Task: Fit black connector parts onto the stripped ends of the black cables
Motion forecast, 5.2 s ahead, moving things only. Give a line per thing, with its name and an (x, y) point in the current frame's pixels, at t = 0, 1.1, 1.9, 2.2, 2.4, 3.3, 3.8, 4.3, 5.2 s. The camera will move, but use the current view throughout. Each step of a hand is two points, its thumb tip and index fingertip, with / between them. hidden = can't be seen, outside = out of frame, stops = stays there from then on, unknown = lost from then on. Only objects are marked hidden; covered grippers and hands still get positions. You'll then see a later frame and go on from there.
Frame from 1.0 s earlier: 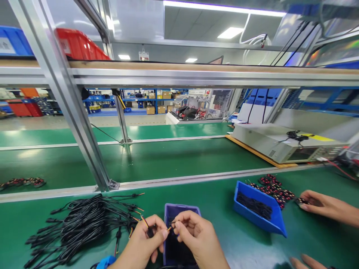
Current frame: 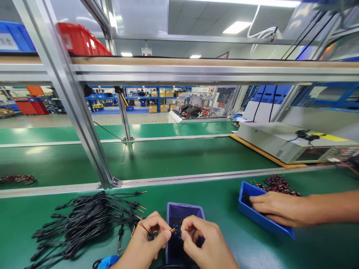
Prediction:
black cable bunch with stripped ends: (150, 236) (150, 235) (151, 238) (151, 237) (152, 237) (170, 254) (181, 246) (179, 250) (180, 249)
left hand: (172, 228)/(169, 236) (172, 224)/(169, 235) (175, 230)/(171, 238) (173, 228)/(170, 236) (173, 234)/(172, 230) (167, 219)/(171, 225) (190, 220)/(182, 223) (186, 226)/(181, 233) (187, 223)/(179, 232)
right hand: (186, 231)/(184, 238) (176, 222)/(176, 226) (176, 220)/(174, 221) (174, 225)/(170, 232) (177, 230)/(173, 236) (191, 221)/(185, 228) (185, 219)/(180, 210) (190, 220)/(190, 220) (190, 217)/(191, 218)

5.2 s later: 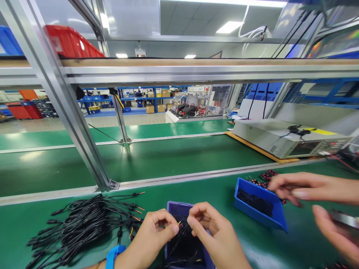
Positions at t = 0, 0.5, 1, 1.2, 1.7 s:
small black connector part: (186, 220) (182, 223) (183, 222) (183, 222) (179, 224)
left hand: (183, 222)/(176, 231) (183, 224)/(178, 232) (183, 226)/(177, 233) (183, 226)/(176, 233) (181, 225)/(175, 223)
right hand: (187, 216)/(188, 216) (183, 217)/(183, 221) (188, 216)/(182, 211) (187, 215)/(182, 214) (185, 223)/(176, 223)

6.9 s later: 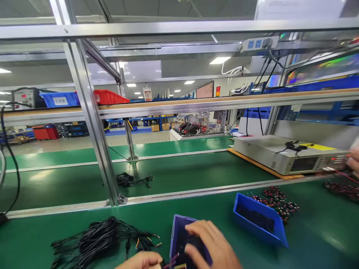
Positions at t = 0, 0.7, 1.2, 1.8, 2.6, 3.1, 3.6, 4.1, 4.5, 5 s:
black cable bunch with stripped ends: hidden (173, 230) (167, 224) (167, 227) (167, 227) (166, 228) (168, 228) (168, 228) (168, 229) (171, 234)

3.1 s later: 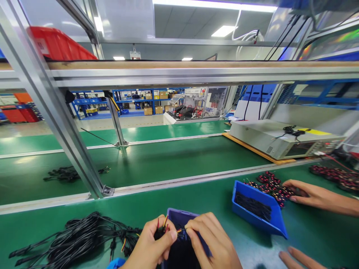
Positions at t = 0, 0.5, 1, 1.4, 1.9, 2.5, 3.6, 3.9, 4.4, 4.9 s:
black cable bunch with stripped ends: (159, 235) (161, 236) (161, 237) (161, 237) (166, 243) (167, 249) (167, 247) (168, 246) stops
small black connector part: hidden hidden hidden hidden hidden hidden (180, 233) (180, 232) (183, 233) (181, 241)
left hand: (179, 224)/(173, 236) (180, 227)/(174, 239) (183, 228)/(175, 241) (182, 228)/(174, 240) (180, 241)/(174, 239) (176, 234)/(173, 240) (177, 236)/(172, 242) (176, 235)/(171, 241) (179, 238)/(174, 244) (179, 240)/(174, 244)
right hand: (192, 226)/(185, 235) (193, 225)/(186, 227) (191, 228)/(182, 233) (192, 230)/(180, 233) (188, 230)/(180, 231) (181, 239)/(182, 248) (181, 234)/(176, 234) (185, 234)/(174, 227) (192, 229)/(182, 235) (190, 233)/(182, 244)

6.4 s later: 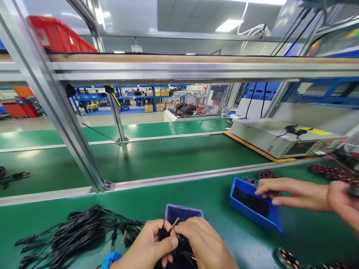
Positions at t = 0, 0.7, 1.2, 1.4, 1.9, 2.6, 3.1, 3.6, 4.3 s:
left hand: (182, 236)/(173, 239) (184, 238)/(174, 240) (175, 244)/(171, 236) (176, 251)/(170, 238) (173, 247)/(167, 233) (173, 221)/(167, 227) (177, 226)/(172, 234) stops
right hand: (185, 237)/(175, 235) (186, 232)/(177, 238) (179, 237)/(174, 230) (175, 240)/(174, 234) (174, 243)/(170, 240) (187, 231)/(181, 240) (183, 224)/(182, 223) (185, 223)/(185, 220) (185, 224)/(185, 221)

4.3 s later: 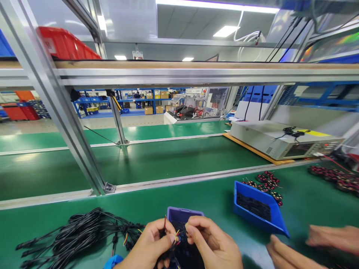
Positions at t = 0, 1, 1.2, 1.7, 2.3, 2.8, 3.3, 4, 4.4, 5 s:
black cable bunch with stripped ends: (168, 248) (169, 250) (170, 251) (170, 251) (168, 251) (169, 253) (169, 251) (167, 251) (169, 256) (168, 256)
small black connector part: (185, 227) (187, 235) (186, 236) (183, 232) (181, 229) (178, 233) hidden hidden hidden hidden
left hand: (179, 230)/(174, 237) (181, 234)/(176, 242) (181, 236)/(175, 244) (179, 234)/(173, 242) (178, 233)/(173, 241) (179, 236)/(174, 244) (173, 233)/(172, 238) (168, 219)/(167, 229) (178, 230)/(172, 236) (177, 231)/(170, 238)
right hand: (186, 225)/(186, 223) (188, 221)/(187, 225) (187, 224)/(185, 225) (186, 227)/(184, 228) (186, 224)/(179, 222) (185, 228)/(176, 231) (182, 235)/(176, 239) (178, 241)/(182, 251) (182, 228)/(175, 235) (182, 229)/(177, 223)

